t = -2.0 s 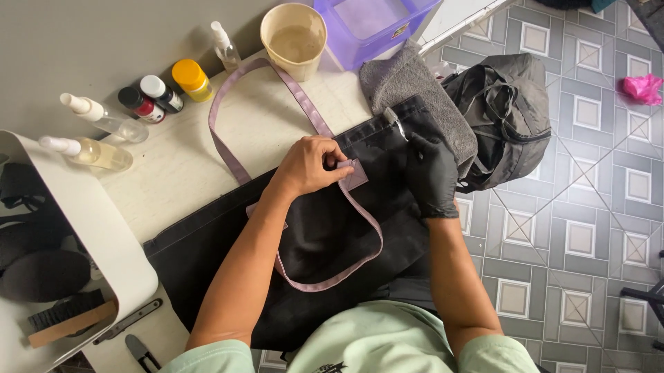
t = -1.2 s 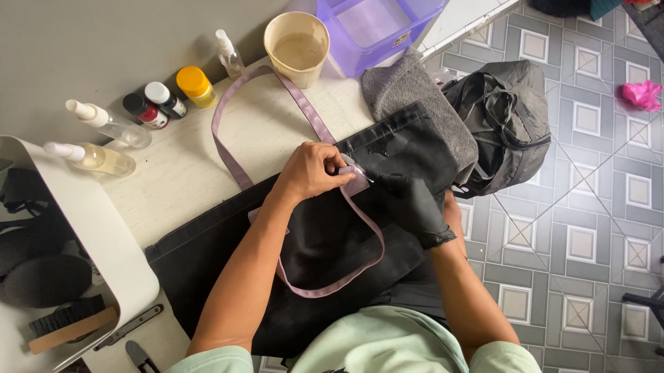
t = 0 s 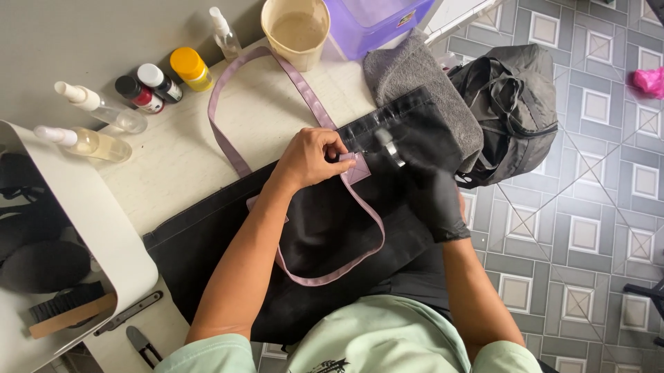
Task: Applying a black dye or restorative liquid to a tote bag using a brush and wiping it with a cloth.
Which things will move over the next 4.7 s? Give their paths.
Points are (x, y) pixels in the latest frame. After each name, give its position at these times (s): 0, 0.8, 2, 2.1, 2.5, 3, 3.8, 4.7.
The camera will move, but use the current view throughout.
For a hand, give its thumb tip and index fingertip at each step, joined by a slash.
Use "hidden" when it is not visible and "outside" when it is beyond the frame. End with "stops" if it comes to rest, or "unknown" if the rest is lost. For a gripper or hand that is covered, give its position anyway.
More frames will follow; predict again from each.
small toothbrush: (393, 151) (405, 136) (424, 123) (395, 142) (378, 143) (341, 57) (357, 102) (389, 118)
right hand: (400, 171)/(401, 153) (413, 159)/(414, 142) (430, 151)/(430, 132) (405, 164)/(404, 146) (390, 164)/(388, 150) (351, 74)/(355, 59) (377, 121)/(372, 110) (399, 140)/(395, 124)

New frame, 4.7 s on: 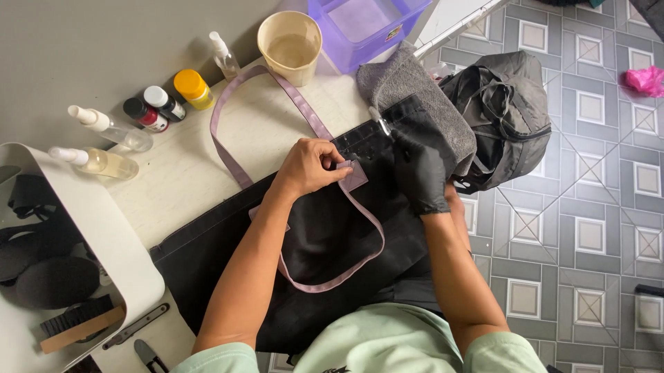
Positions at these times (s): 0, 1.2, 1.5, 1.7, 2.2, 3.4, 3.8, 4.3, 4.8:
small toothbrush: (383, 125) (392, 161) (386, 170) (410, 153) (383, 168) (423, 147) (400, 149) (391, 158) (412, 149)
right hand: (394, 146)/(389, 131) (409, 182)/(406, 170) (406, 191)/(402, 177) (418, 185)/(416, 168) (400, 190)/(398, 175) (429, 176)/(431, 160) (409, 175)/(407, 149) (406, 181)/(405, 170) (420, 178)/(423, 169)

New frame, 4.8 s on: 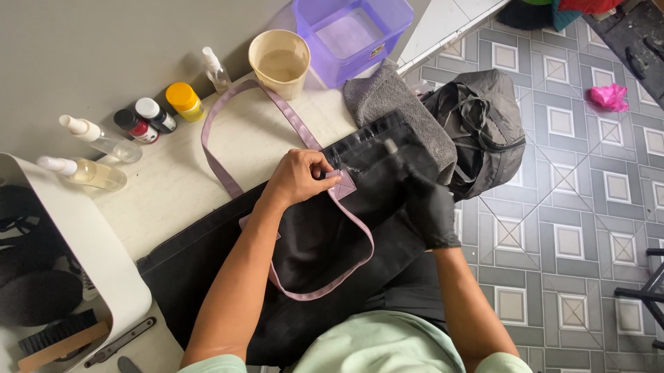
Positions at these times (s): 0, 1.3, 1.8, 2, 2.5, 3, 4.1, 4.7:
small toothbrush: (397, 159) (412, 155) (405, 154) (373, 163) (374, 141) (348, 174) (380, 183) (314, 95)
right hand: (405, 185)/(408, 177) (423, 178)/(423, 167) (415, 180)/(415, 167) (382, 176)/(377, 163) (376, 163)/(380, 143) (376, 196)/(372, 183) (395, 203)/(393, 190) (336, 114)/(334, 100)

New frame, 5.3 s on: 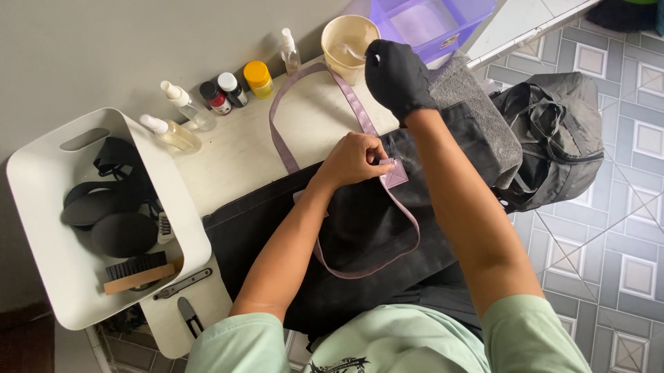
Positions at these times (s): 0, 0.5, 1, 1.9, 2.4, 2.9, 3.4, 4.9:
small toothbrush: (356, 55) (441, 178) (475, 180) (418, 188) (459, 166) (423, 178) (445, 157) (438, 136)
right hand: (372, 54)/(367, 60) (467, 196)/(460, 185) (484, 204)/(486, 187) (455, 199)/(459, 184) (447, 207)/(462, 186) (449, 204)/(452, 185) (447, 183)/(451, 162) (442, 162)/(446, 141)

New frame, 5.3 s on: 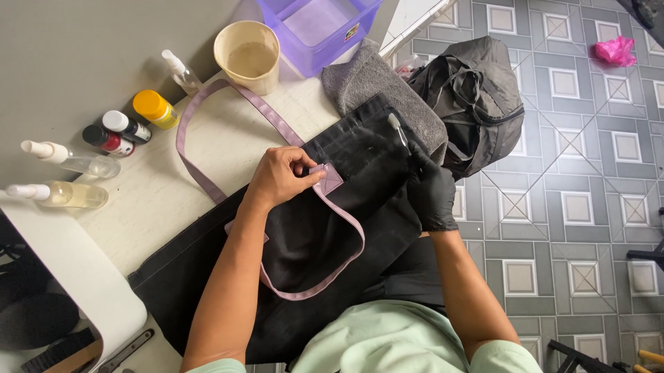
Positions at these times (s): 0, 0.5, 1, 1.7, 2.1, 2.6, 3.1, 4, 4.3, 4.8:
small toothbrush: (402, 135) (373, 180) (379, 167) (369, 173) (409, 152) (380, 171) (371, 175) (388, 149) (396, 134) (341, 163)
right hand: (413, 160)/(411, 145) (431, 175)/(431, 158) (391, 183)/(386, 168) (395, 195)/(405, 167) (423, 178)/(419, 158) (427, 174)/(426, 155) (388, 192)/(384, 177) (395, 182)/(395, 156) (405, 170)/(402, 149) (367, 184)/(363, 174)

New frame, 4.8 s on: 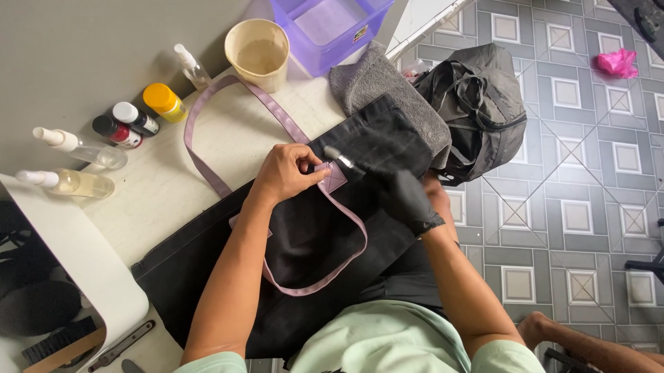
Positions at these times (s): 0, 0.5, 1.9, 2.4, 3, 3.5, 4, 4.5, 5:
small toothbrush: (345, 162) (376, 129) (265, 59) stops
gray microfiber cloth: (388, 87) (388, 87) (388, 87) (388, 87) (387, 86) (386, 85) (427, 97) (388, 105) (387, 110)
right hand: (372, 183)/(368, 173) (363, 147)/(368, 117) (470, 146)/(453, 156) (446, 145)/(437, 147) (435, 147)/(431, 148) (424, 145)/(423, 144) (440, 153)/(443, 153) (356, 166)/(365, 126) (372, 164)/(369, 143)

